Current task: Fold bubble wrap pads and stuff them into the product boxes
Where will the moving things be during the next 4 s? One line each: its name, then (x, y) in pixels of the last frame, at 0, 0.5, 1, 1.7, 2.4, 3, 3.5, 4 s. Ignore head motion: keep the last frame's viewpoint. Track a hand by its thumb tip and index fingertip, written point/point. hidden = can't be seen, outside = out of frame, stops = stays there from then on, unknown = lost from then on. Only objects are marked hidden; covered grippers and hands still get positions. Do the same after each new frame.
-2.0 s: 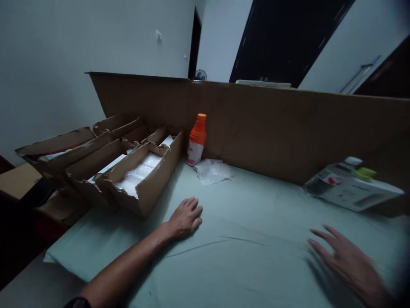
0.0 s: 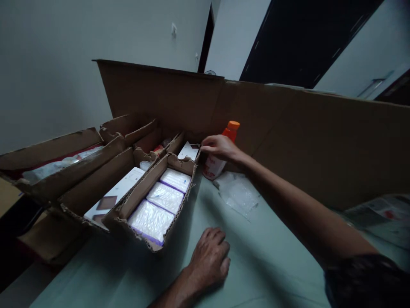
small bubble wrap piece: hidden hidden (188, 155) (213, 190) (213, 190) (213, 190) (213, 190) hidden
folded bubble wrap pad: (145, 165) (145, 165) (145, 165) (145, 165) (203, 148) (210, 207) stops
small rolled bubble wrap pad: hidden hidden hidden hidden hidden hidden (176, 129) (216, 190)
left hand: (229, 263)/(230, 254) (229, 262)/(229, 255) (228, 261)/(229, 253) (226, 259)/(227, 255) (227, 261)/(228, 256) (226, 259)/(230, 253) (228, 259)/(228, 253) (233, 283)/(235, 273)
right hand: (203, 150)/(203, 149) (181, 159)/(183, 162) (179, 164)/(180, 161) (162, 148)/(159, 151) (213, 138)/(214, 138) (162, 142)/(160, 140) (188, 127)/(184, 126) (208, 205)/(203, 191)

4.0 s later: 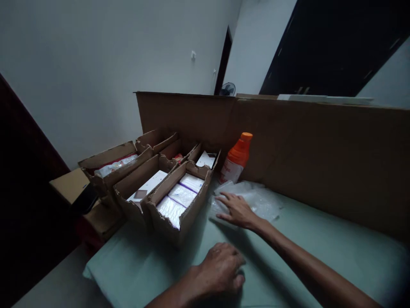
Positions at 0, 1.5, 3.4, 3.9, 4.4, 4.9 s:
small rolled bubble wrap pad: (229, 195) (260, 211) stops
small folded bubble wrap pad: hidden hidden hidden hidden (222, 168) (227, 192)
right hand: (222, 210)/(217, 197) (228, 203)/(227, 199) (231, 203)/(225, 198) (231, 203)/(226, 200) (234, 203)/(229, 198) (246, 200)/(241, 191)

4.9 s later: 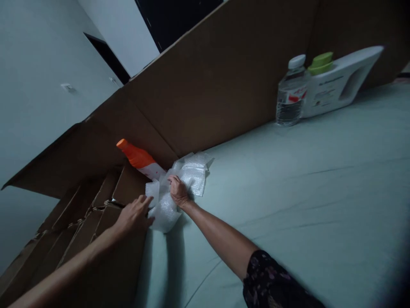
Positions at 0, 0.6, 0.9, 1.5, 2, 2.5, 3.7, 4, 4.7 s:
cardboard box of purple-edged white packs: (106, 261) (106, 261) (106, 261) (106, 261) (102, 255) outside (186, 234) (192, 234) (165, 254)
long bubble wrap strip: (195, 176) (195, 176) (195, 176) (195, 176) (195, 176) (195, 176) (195, 176) (187, 176) (283, 256)
crumpled bubble wrap sheet: (167, 210) (170, 184) (173, 177) (166, 183) (168, 184) (168, 184) (168, 184) (168, 184) hidden
small folded bubble wrap pad: (152, 193) (162, 180) (159, 186) (151, 190) stops
left hand: (150, 216)/(154, 200) (163, 188)/(155, 177) (174, 191)/(165, 181) (151, 215)/(144, 199) (82, 271)/(86, 259) outside (168, 280)/(161, 260) (171, 277)/(165, 263) outside/(140, 301)
right hand: (172, 184)/(165, 180) (177, 172)/(172, 166) (174, 181)/(173, 180) (176, 176)/(174, 174) (174, 199)/(169, 196) (198, 224)/(192, 222) (192, 189)/(189, 182) (183, 176)/(182, 177) (299, 263)/(307, 263)

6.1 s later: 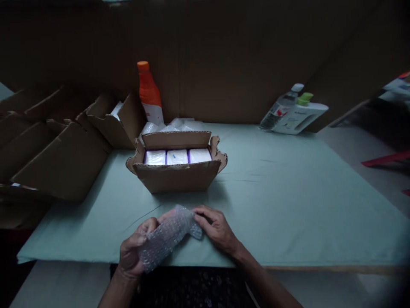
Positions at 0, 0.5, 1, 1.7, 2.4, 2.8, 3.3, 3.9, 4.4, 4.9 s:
cardboard box of purple-edged white packs: (177, 164) (177, 164) (177, 164) (177, 164) (172, 148) stops
long bubble wrap strip: (168, 236) (176, 253) (166, 253) (176, 221) (176, 221) (176, 221) (174, 224) (172, 227) (175, 235) (173, 220)
left hand: (148, 233)/(147, 237) (154, 239)/(155, 244) (121, 228)/(114, 233) (122, 211)/(116, 201) (150, 171)/(149, 159) (122, 223)/(121, 215) (119, 219)/(121, 216) (127, 212)/(130, 207) (166, 193)/(171, 182) (163, 220)/(168, 210)
right hand: (193, 215)/(189, 212) (193, 243)/(183, 214) (212, 240)/(210, 233) (216, 200)/(212, 193) (195, 168)/(196, 157) (216, 203)/(213, 191) (223, 213)/(222, 212) (212, 223)/(201, 212) (193, 243)/(182, 243) (196, 231)/(186, 226)

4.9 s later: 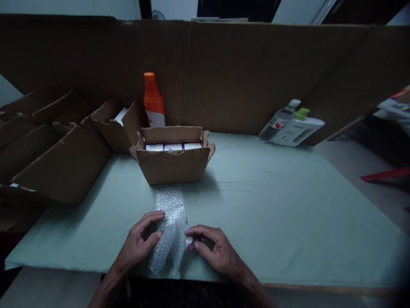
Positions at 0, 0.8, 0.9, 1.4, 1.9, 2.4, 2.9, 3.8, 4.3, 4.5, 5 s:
long bubble wrap strip: (171, 229) (167, 227) (165, 228) (172, 227) (178, 224) (178, 223) (180, 223) (180, 222) (180, 222) (176, 216) (176, 217)
left hand: (160, 228)/(166, 218) (159, 262)/(169, 231) (162, 255)/(169, 234) (165, 238)/(170, 236) (173, 229)/(174, 230) (168, 227)/(165, 210) (168, 228)/(171, 217) (168, 230)/(171, 219) (168, 230)/(171, 218) (166, 227)/(169, 216) (165, 238)/(173, 229)
right hand: (193, 242)/(183, 236) (189, 223)/(188, 226) (183, 226)/(181, 226) (181, 234)/(180, 224) (188, 223)/(190, 228) (190, 222)/(190, 206) (192, 222)/(190, 205) (191, 218)/(186, 209) (191, 215)/(184, 208) (189, 209)/(182, 205) (191, 217)/(187, 204)

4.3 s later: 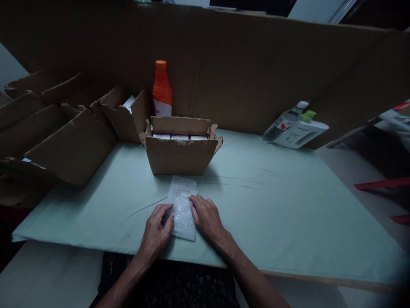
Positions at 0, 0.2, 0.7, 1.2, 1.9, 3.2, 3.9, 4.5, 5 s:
long bubble wrap strip: (183, 209) (180, 203) (181, 204) (180, 204) (180, 203) (179, 209) (176, 212) stops
left hand: (171, 216)/(174, 206) (169, 213)/(172, 203) (168, 223)/(176, 216) (167, 231)/(174, 217) (169, 228)/(175, 217) (171, 221)/(175, 211) (168, 213)/(171, 210) (160, 222)/(152, 207) (165, 222)/(157, 210)
right hand: (193, 204)/(187, 198) (191, 199)/(184, 195) (194, 206)/(190, 194) (186, 219)/(183, 219) (187, 219)/(183, 217) (187, 217)/(183, 216) (182, 221)/(178, 211) (185, 215)/(181, 212) (185, 215)/(182, 212)

